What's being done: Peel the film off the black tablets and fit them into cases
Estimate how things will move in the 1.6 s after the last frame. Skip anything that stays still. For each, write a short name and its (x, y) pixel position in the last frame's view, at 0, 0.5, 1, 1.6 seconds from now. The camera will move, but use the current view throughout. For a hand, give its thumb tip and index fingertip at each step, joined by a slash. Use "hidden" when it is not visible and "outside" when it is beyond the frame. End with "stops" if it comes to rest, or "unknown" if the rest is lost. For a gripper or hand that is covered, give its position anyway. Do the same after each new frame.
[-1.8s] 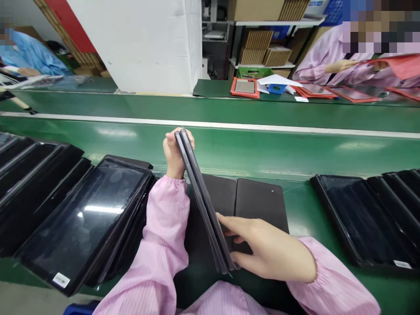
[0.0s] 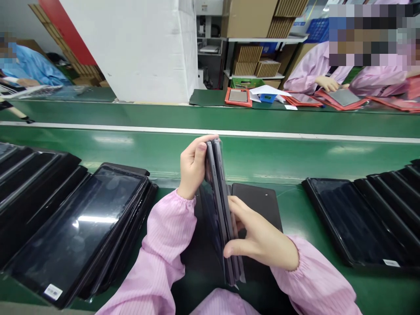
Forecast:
bunch of black tablets in clear film: (222, 210) (221, 204) (239, 232) (245, 243)
left hand: (201, 141)/(216, 139) (200, 137)/(205, 140) (230, 166)/(243, 153) (231, 176)/(250, 166)
right hand: (217, 252)/(210, 191) (227, 250)/(210, 193) (241, 210)/(237, 171) (248, 206)/(240, 168)

